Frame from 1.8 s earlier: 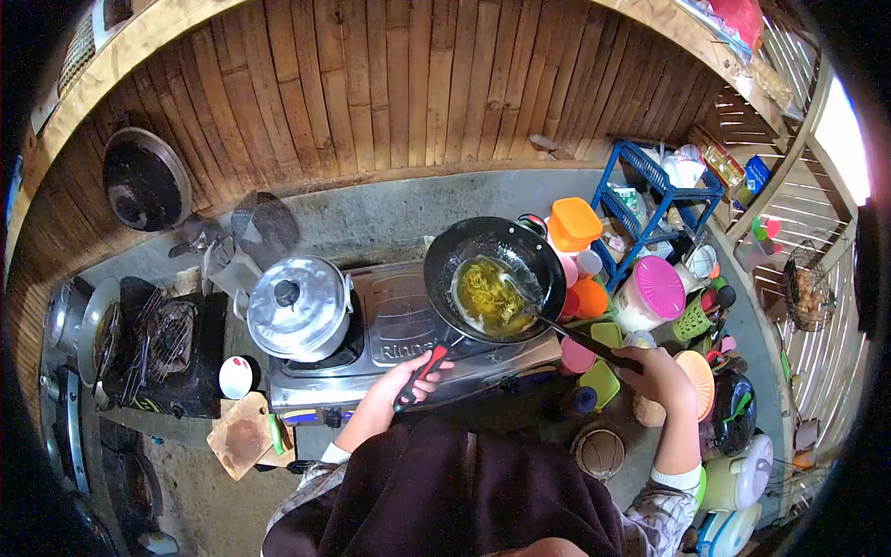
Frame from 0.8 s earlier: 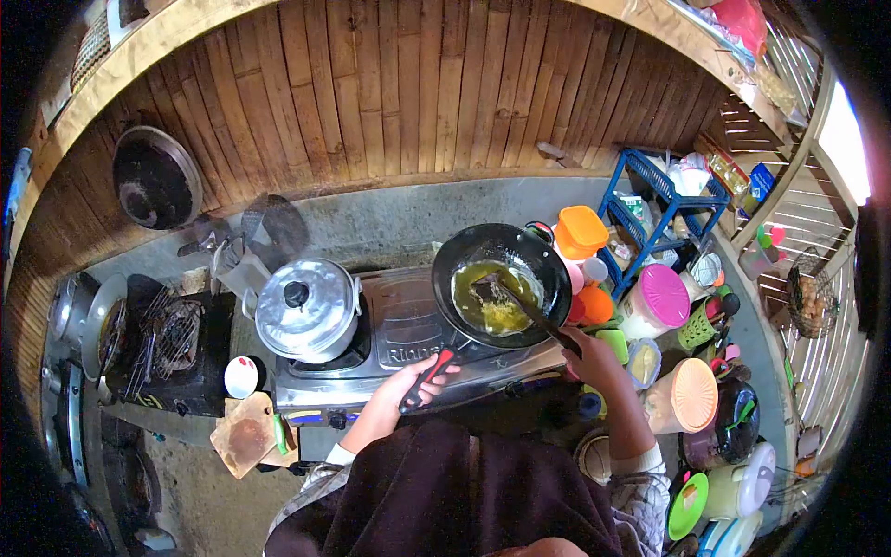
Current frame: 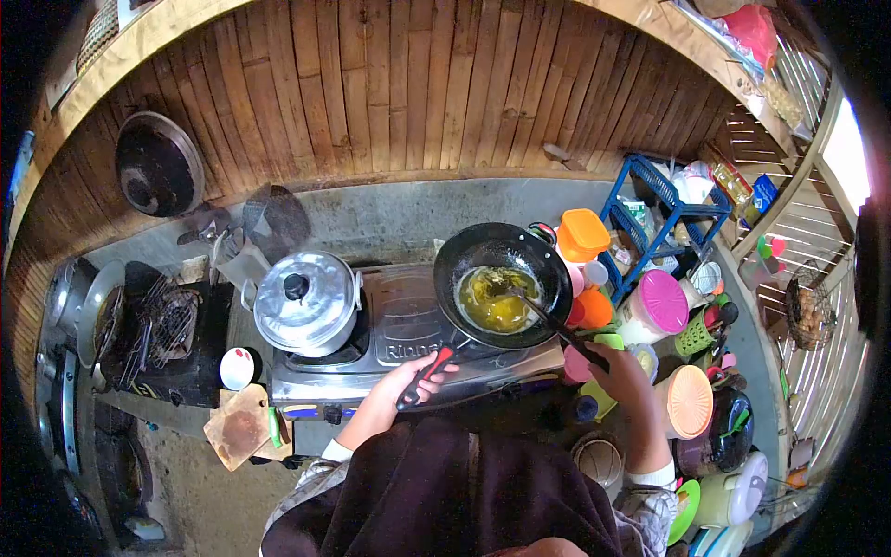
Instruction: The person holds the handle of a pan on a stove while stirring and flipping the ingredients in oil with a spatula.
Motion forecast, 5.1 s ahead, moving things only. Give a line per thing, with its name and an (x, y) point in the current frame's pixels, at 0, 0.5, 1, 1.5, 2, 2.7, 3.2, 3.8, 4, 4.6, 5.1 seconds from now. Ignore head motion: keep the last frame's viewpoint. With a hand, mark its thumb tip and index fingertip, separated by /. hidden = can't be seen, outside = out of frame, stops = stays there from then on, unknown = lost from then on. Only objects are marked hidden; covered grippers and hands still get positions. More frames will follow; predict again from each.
metal spatula with dark handle: (557, 326) (573, 347) (580, 353) (545, 331) (527, 297) (569, 341) (580, 358) (550, 341) (534, 327) (532, 317) (571, 353)
right hand: (592, 364)/(591, 340) (618, 382)/(611, 363) (628, 391)/(622, 368) (587, 366)/(581, 341) (557, 336)/(556, 316) (608, 384)/(605, 362) (622, 399)/(618, 378) (587, 385)/(582, 362) (568, 368)/(566, 342) (559, 359)/(561, 337) (612, 395)/(610, 374)

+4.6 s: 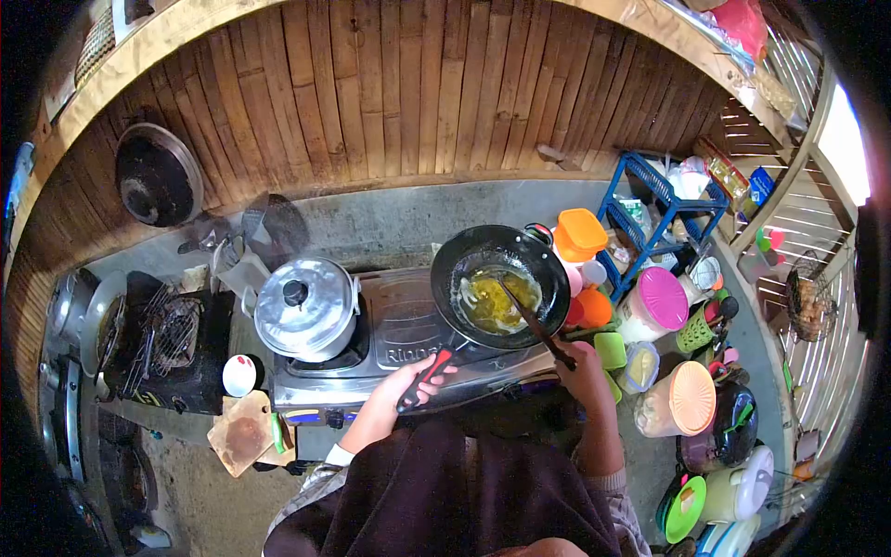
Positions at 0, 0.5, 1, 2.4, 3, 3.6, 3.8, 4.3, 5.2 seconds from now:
black wok with red handle: (500, 287) (500, 286) (502, 287) (501, 286) (502, 287) (502, 276) stops
metal spatula with dark handle: (529, 317) (572, 350) (589, 357) (537, 329) (552, 327) (573, 354) (583, 357) (597, 352) (542, 319)
left hand: (433, 351)/(455, 367) (434, 351)/(456, 368) (434, 350)/(457, 368) (433, 351)/(456, 368) (433, 350)/(454, 366) (436, 333)/(454, 348) (436, 325)/(455, 340) (436, 316)/(454, 330) (436, 327)/(455, 341)
right hand: (557, 359)/(559, 336) (611, 393)/(609, 372) (630, 400)/(626, 379) (564, 370)/(564, 353) (573, 361)/(573, 342) (601, 386)/(599, 368) (608, 388)/(607, 369) (615, 383)/(613, 364) (561, 355)/(563, 332)

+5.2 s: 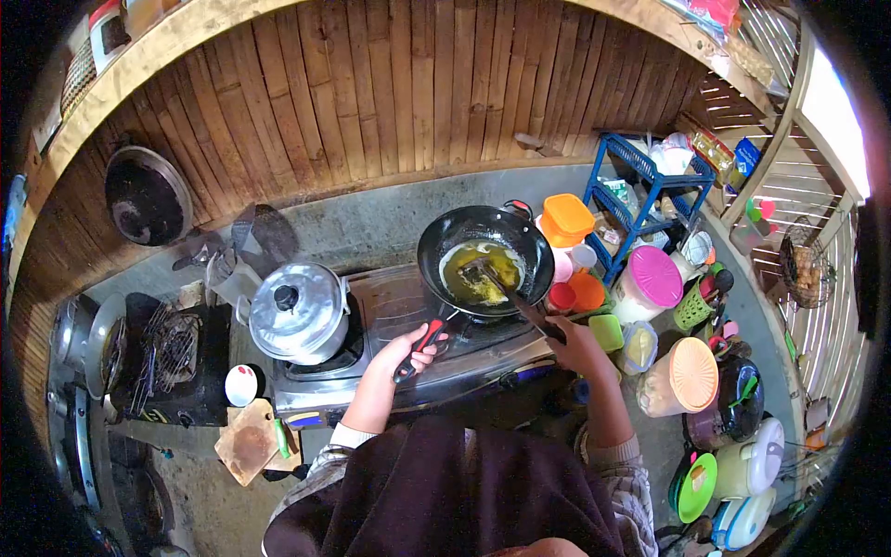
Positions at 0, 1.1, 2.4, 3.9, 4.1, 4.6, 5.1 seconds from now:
left hand: (425, 320)/(446, 333) (423, 338)/(444, 351) (423, 339)/(445, 351) (431, 311)/(452, 324) stops
right hand: (552, 339)/(552, 317) (563, 352)/(555, 354) (512, 378)/(516, 397) (508, 380)/(508, 400) stops

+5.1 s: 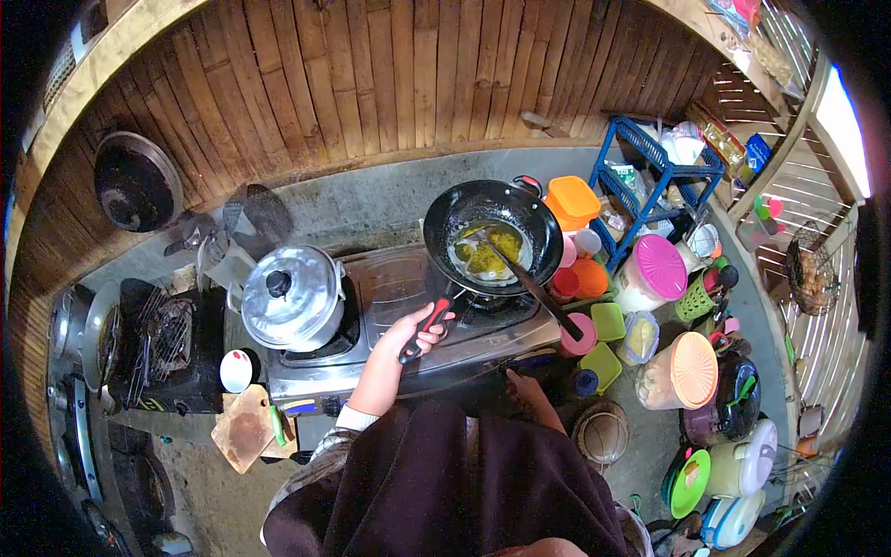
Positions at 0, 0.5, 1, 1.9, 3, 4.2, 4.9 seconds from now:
black wok with red handle: (493, 238) (492, 238) (493, 238) (494, 251) (494, 261) stops
metal spatula with dark handle: (530, 284) (530, 284) (530, 284) (521, 292) (570, 328) (535, 289) (586, 322)
left hand: (430, 298)/(453, 311) (431, 299)/(453, 311) (431, 300)/(453, 312) (428, 316)/(449, 330) (423, 328)/(445, 337) (426, 356)/(423, 324) (418, 353)/(420, 335)
right hand: (506, 371)/(508, 385) (506, 372)/(510, 387) (507, 371)/(511, 386) (566, 329)/(567, 323) (617, 364)/(614, 344) (560, 321)/(559, 297) (630, 351)/(623, 329)

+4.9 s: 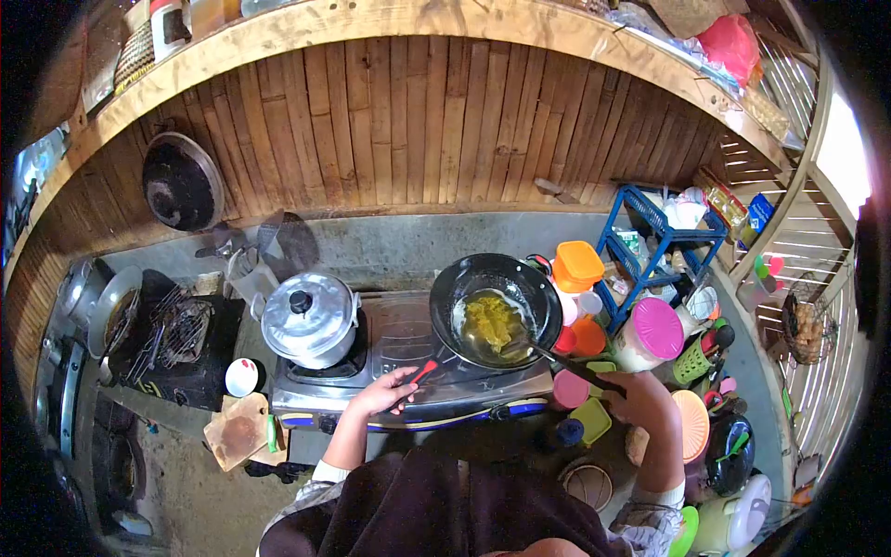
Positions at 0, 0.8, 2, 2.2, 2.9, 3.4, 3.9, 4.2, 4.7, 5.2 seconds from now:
metal spatula with dark handle: (567, 363) (528, 338) (566, 372) (572, 375) (571, 375) (560, 368) (519, 345) (515, 325) (534, 351) (576, 374)
right hand: (608, 394)/(604, 375) (562, 365)/(559, 348) (605, 400)/(600, 379) (615, 407)/(610, 384) (615, 410)/(612, 386) (604, 400)/(600, 378) (552, 377)/(550, 353) (533, 359)/(534, 335) (571, 386)/(570, 365) (618, 402)/(614, 377)

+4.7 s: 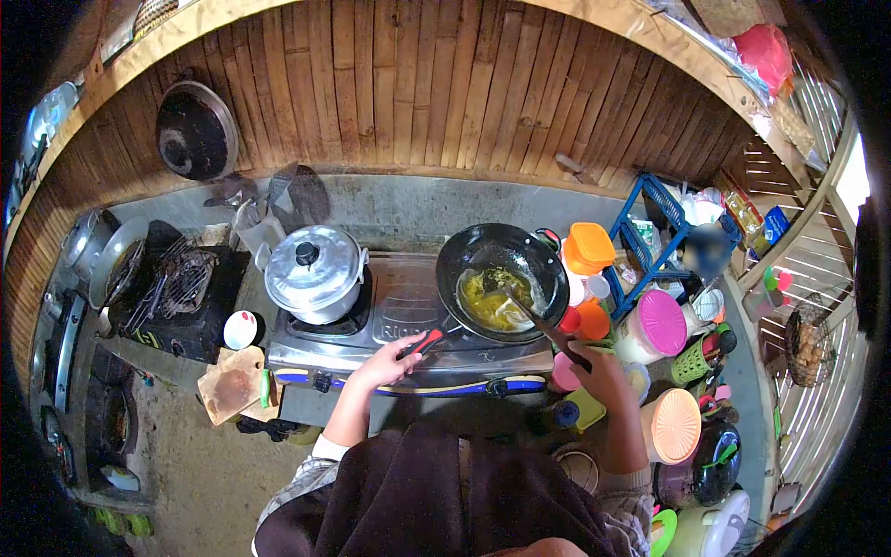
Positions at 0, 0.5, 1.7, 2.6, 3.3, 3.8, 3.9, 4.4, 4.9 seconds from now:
metal spatula with dark handle: (540, 324) (582, 352) (528, 300) (570, 362) (516, 312) (530, 315) (534, 318) (558, 336) (523, 307)
right hand: (573, 366)/(575, 344) (620, 387)/(619, 362) (549, 337)/(555, 322) (606, 402)/(609, 382) (540, 361)/(543, 339) (558, 360)/(562, 346) (563, 359)/(568, 349) (597, 360)/(598, 355) (540, 348)/(548, 333)

